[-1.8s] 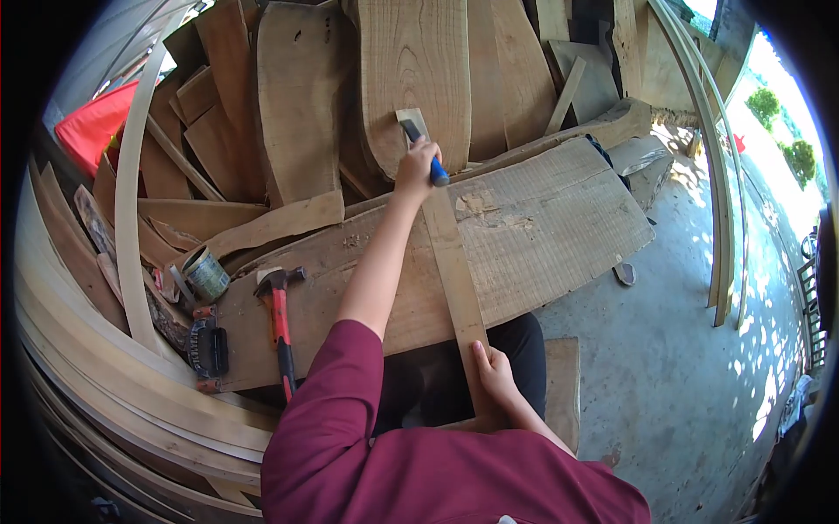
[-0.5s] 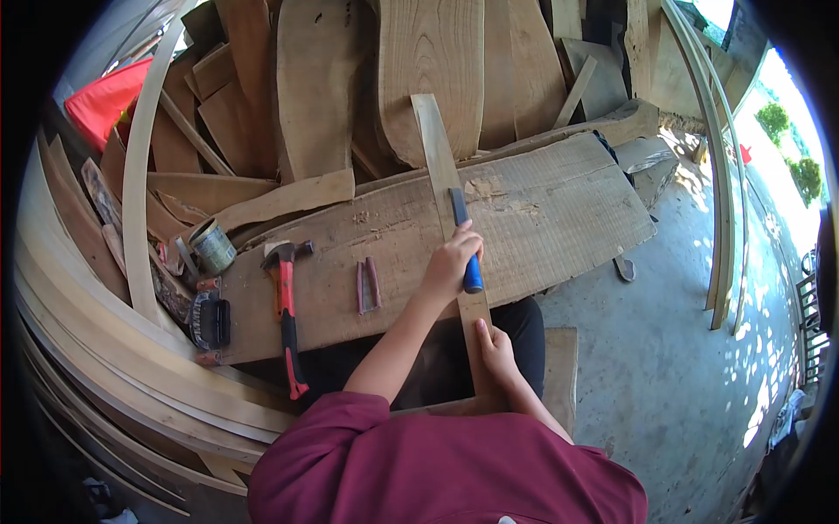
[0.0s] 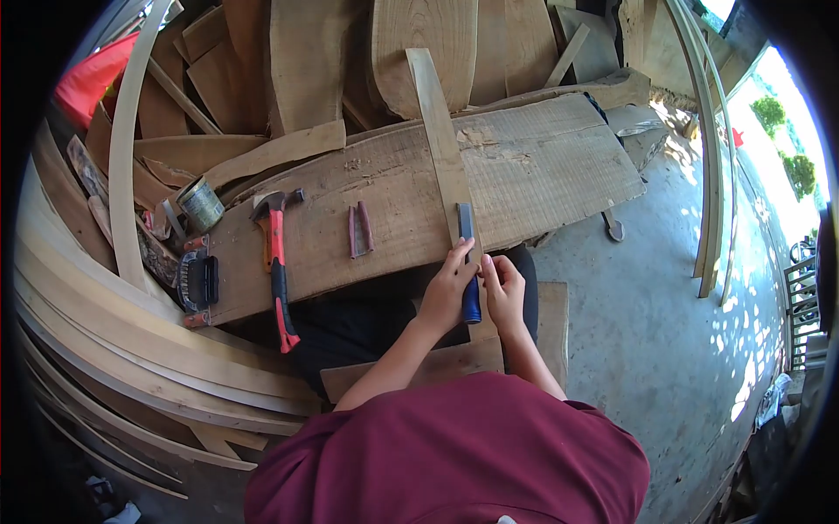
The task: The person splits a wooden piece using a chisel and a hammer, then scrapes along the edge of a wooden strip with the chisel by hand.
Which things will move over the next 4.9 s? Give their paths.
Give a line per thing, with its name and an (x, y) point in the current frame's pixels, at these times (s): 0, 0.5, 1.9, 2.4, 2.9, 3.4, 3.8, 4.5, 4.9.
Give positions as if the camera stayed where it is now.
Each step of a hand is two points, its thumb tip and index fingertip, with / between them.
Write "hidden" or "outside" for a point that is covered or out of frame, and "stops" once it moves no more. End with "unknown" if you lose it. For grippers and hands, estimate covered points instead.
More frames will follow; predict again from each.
blue-handled chisel: (468, 262) (473, 292) (476, 204) (475, 199) (471, 185) (485, 249) (476, 217) (474, 216) (479, 239)
left hand: (475, 278)/(478, 266) (453, 307)/(451, 284) (455, 353)/(428, 362) (457, 356)/(428, 362) (457, 355)/(427, 362) (435, 284)/(426, 285) (460, 262)/(464, 239) stops
right hand: (488, 259)/(485, 263) (473, 312)/(471, 301) (475, 221)/(474, 197) (475, 215)/(475, 191) (471, 198)/(471, 177) (486, 269)/(486, 241) (479, 234)/(478, 209) (476, 235)/(474, 208) (477, 256)/(477, 230)

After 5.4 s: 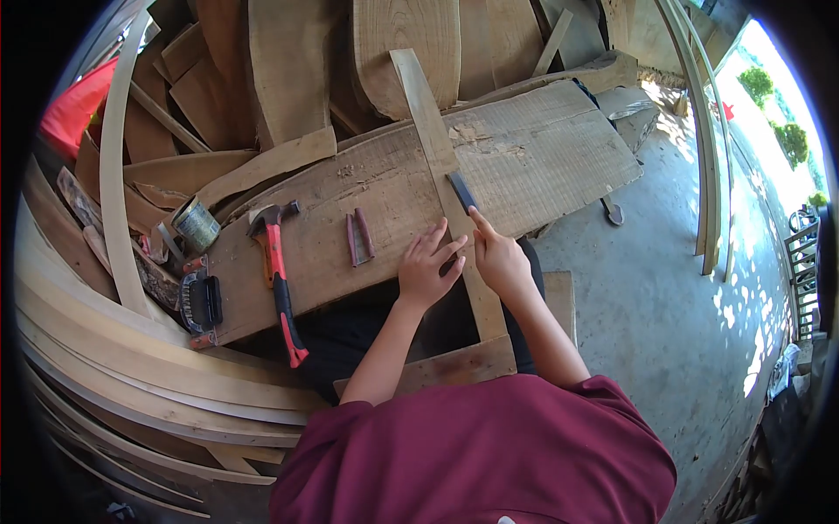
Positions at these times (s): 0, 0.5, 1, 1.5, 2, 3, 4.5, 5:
blue-handled chisel: (476, 216) (454, 161) (470, 207) (463, 166) (474, 194) (458, 169) (441, 155) (433, 119)
right hand: (478, 235)/(474, 209) (454, 177)/(452, 157) (472, 226)/(469, 200) (465, 181)/(463, 160) (477, 213)/(474, 189) (460, 187)/(458, 165) (443, 168)/(440, 148) (435, 132)/(431, 116)

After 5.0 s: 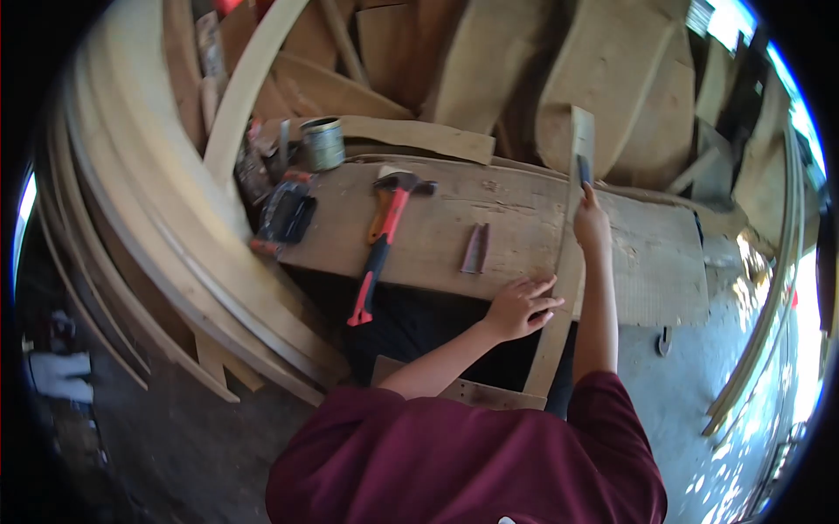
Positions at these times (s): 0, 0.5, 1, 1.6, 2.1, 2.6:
blue-handled chisel: (587, 189) (591, 211) (593, 233) (592, 260) (583, 292) (580, 298)
left hand: (551, 313)/(561, 300) outside (266, 512)/(287, 456) (444, 267)/(437, 264) (479, 282)/(478, 280) (462, 278)/(463, 265)
right hand: (584, 200)/(586, 184) (587, 237)/(588, 218) (589, 240)/(590, 222) (584, 261)/(586, 244) (578, 293)/(583, 273) (575, 303)/(578, 283)

